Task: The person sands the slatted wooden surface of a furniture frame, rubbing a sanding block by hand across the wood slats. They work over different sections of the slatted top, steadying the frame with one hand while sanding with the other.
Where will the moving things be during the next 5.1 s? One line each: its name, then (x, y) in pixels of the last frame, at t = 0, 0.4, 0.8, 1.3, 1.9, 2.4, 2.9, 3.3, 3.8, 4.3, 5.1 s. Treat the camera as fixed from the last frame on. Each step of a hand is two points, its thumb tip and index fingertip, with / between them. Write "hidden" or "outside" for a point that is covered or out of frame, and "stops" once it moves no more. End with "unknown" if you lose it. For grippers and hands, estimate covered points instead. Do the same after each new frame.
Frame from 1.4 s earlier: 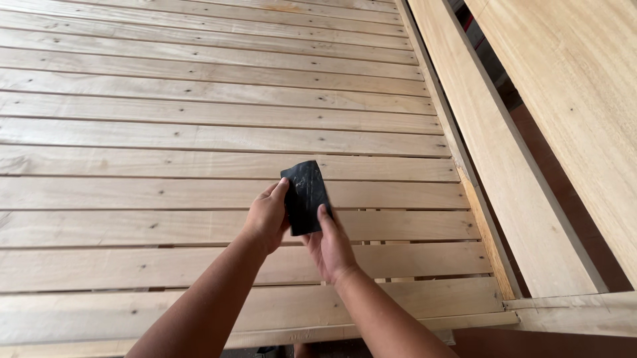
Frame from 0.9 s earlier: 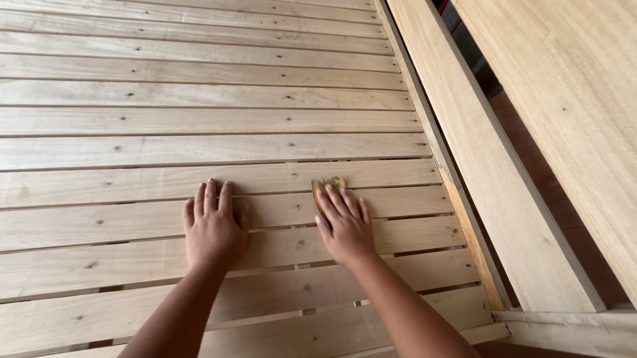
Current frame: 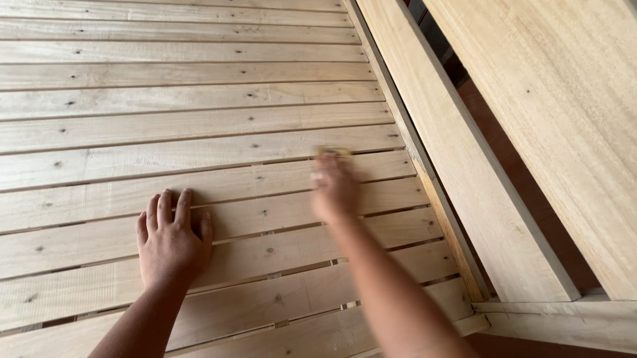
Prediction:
folded sandpaper block: (332, 161) (300, 170) (384, 161) (290, 171) (246, 167) (343, 146) (121, 170) (147, 208) (120, 152) (128, 196) (267, 126)
left hand: (205, 217)/(183, 189) (204, 216)/(182, 189) (204, 217)/(181, 191) (203, 217)/(181, 190) (202, 216)/(184, 191) (95, 214)/(82, 186) (75, 222)/(61, 198) (94, 216)/(76, 192) (39, 223)/(19, 195) (44, 224)/(22, 194) (45, 228)/(24, 199)
right hand: (321, 179)/(321, 161) (285, 197)/(287, 173) (361, 164)/(371, 147) (282, 187)/(281, 166) (242, 185)/(240, 163) (318, 157)/(328, 137) (111, 201)/(106, 172) (136, 245)/(128, 213) (99, 179)/(108, 148) (105, 222)/(115, 192) (240, 129)/(246, 112)

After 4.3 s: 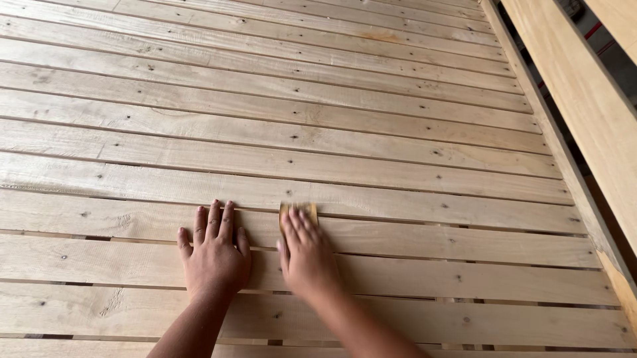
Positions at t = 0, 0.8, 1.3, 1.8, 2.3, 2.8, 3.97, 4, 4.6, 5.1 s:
folded sandpaper block: (299, 218) (412, 171) (323, 162) (503, 195) (431, 181) (453, 172) (411, 165) (397, 164) (283, 170) (306, 163)
left hand: (239, 230)/(226, 200) (236, 233)/(223, 203) (223, 234)/(211, 202) (260, 218)/(236, 193) (341, 222)/(327, 192) (344, 217)/(331, 196) (313, 225)/(307, 201) (299, 223)/(291, 199) (253, 224)/(238, 201) (253, 224)/(237, 201)
right hand: (281, 238)/(287, 211) (386, 169)/(395, 154) (311, 179)/(309, 157) (473, 196)/(487, 182) (417, 196)/(420, 173) (436, 184)/(444, 165) (390, 179)/(399, 160) (379, 179)/(387, 159) (267, 192)/(271, 166) (292, 181)/(301, 159)

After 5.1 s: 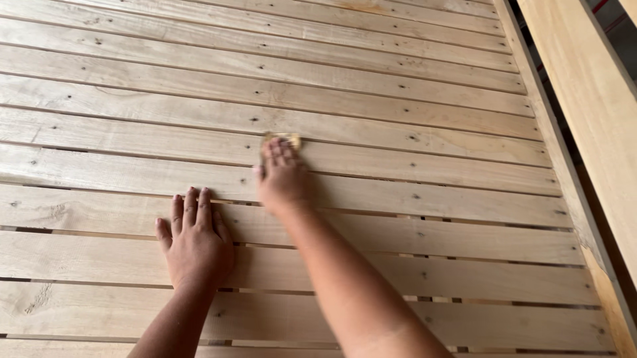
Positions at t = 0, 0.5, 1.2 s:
folded sandpaper block: (281, 147) (393, 163) (432, 169)
right hand: (266, 167)/(276, 143) (367, 174)/(384, 151) (401, 176)/(417, 157)

